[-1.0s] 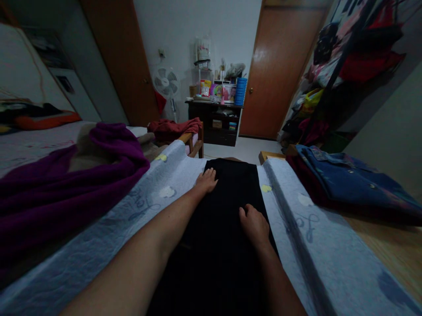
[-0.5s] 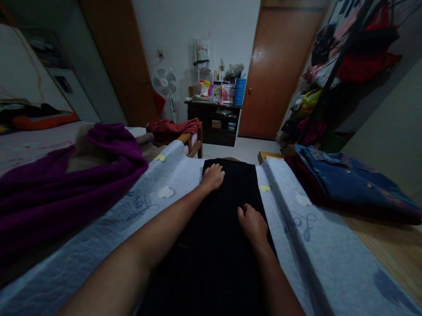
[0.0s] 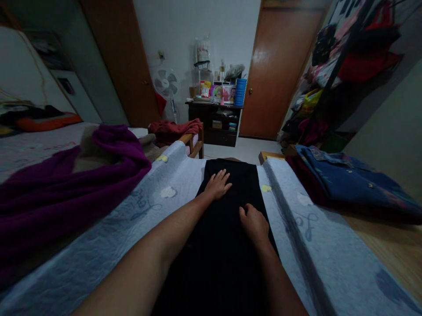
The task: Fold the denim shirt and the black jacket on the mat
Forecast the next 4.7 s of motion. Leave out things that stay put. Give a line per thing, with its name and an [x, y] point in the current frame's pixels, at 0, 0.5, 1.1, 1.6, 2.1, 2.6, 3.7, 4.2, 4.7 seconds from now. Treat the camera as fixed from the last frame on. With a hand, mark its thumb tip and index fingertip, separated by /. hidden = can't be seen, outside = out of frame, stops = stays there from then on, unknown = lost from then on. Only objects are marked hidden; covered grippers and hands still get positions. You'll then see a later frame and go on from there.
black jacket: [222, 233] [220, 234] [224, 225] [224, 222] [226, 221] [225, 225] [221, 275] [225, 284] [220, 303]
left hand: [230, 184]/[228, 173] [208, 179]/[202, 173] [199, 184]/[196, 177] [199, 185]/[200, 181] [202, 187]/[205, 181] [202, 187]/[204, 181] [195, 273]/[210, 241] [192, 303]/[214, 268] outside
right hand: [242, 208]/[243, 211] [238, 208]/[239, 196] [209, 188]/[209, 178] [204, 182]/[203, 175] [206, 179]/[206, 172] [206, 187]/[205, 178] [206, 275]/[210, 240] outside/[205, 299] outside

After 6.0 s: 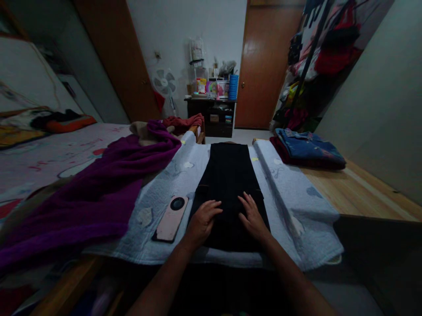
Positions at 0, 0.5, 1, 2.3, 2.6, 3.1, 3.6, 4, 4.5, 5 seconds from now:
black jacket: [229, 195] [229, 194] [229, 195] [231, 195] [230, 192] [229, 188] [228, 184] stops
left hand: [212, 217]/[224, 212] [215, 217]/[224, 210] [213, 218]/[220, 213] [224, 189]/[221, 179] [224, 184]/[221, 178] [223, 175]/[219, 168] [223, 175]/[218, 167] [223, 173]/[213, 168] stops
right hand: [241, 214]/[238, 198] [242, 207]/[241, 195] [241, 206]/[240, 195] [225, 174]/[225, 168] [224, 167]/[225, 163] [218, 163]/[217, 160] [216, 159]/[219, 154] [212, 161]/[209, 156] [209, 158]/[211, 152] [211, 163]/[213, 157]

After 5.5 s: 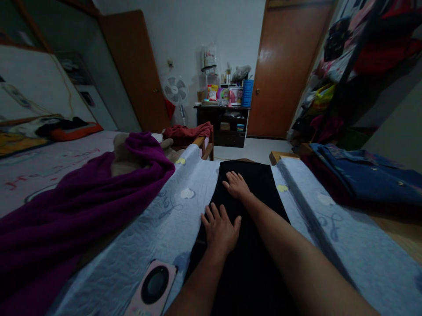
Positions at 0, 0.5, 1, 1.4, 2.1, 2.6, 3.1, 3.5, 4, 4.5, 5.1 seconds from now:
black jacket: [245, 232] [244, 228] [246, 228] [245, 228] [244, 235] [249, 264] [254, 286] [257, 304] [257, 302] [258, 305] [260, 315]
left hand: [237, 216]/[221, 206] [240, 216]/[231, 200] [241, 216]/[228, 200] [240, 217]/[228, 201] [235, 215]/[226, 202] [238, 232]/[239, 215] outside/[255, 306] outside outside outside outside
right hand: [224, 182]/[227, 174] [232, 171]/[235, 170] [231, 172]/[228, 171] [221, 181]/[221, 174] [224, 190]/[226, 180] [244, 241]/[242, 219] outside/[251, 293] outside outside outside outside

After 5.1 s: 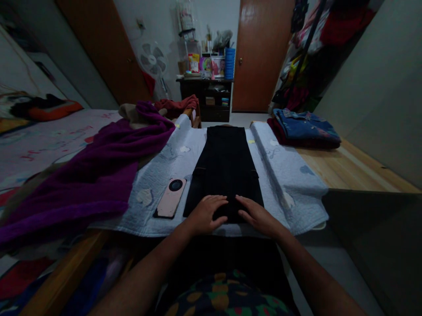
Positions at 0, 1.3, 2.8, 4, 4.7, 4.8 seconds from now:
left hand: [225, 218]/[230, 201] [228, 194]/[235, 189] [233, 197]/[236, 190] [238, 206]/[238, 191] [234, 205]/[234, 188] [233, 205]/[232, 189]
right hand: [239, 212]/[234, 198] [234, 204]/[233, 193] [242, 186]/[243, 175] [250, 198]/[253, 185] [238, 193]/[235, 184] [237, 195]/[234, 186]

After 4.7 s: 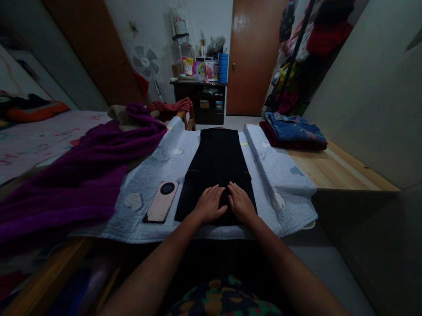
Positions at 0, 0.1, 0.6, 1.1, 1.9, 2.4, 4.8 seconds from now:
left hand: [226, 207]/[226, 190] [226, 207]/[224, 191] [225, 215]/[225, 197] [223, 216]/[225, 197] [222, 217]/[220, 198] [220, 216]/[218, 198] [201, 216]/[209, 202]
right hand: [230, 196]/[227, 186] [229, 197]/[227, 188] [227, 180]/[223, 179] [215, 178]/[213, 170] [223, 180]/[227, 169] [215, 188]/[214, 177] [218, 190]/[215, 188]

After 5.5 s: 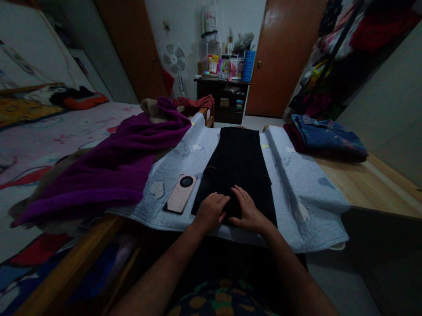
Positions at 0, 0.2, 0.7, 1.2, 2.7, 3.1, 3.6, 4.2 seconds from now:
left hand: [224, 210]/[232, 200] [222, 202]/[227, 196] [215, 193]/[219, 188] [213, 196]/[217, 199] [226, 203]/[214, 177] [226, 204]/[217, 180] [222, 195]/[215, 179] [225, 187]/[232, 185]
right hand: [232, 220]/[230, 191] [240, 213]/[240, 188] [248, 204]/[240, 203] [243, 205]/[242, 201] [247, 203]/[248, 192] [244, 212]/[231, 197] [240, 213]/[236, 211] [248, 200]/[247, 193]

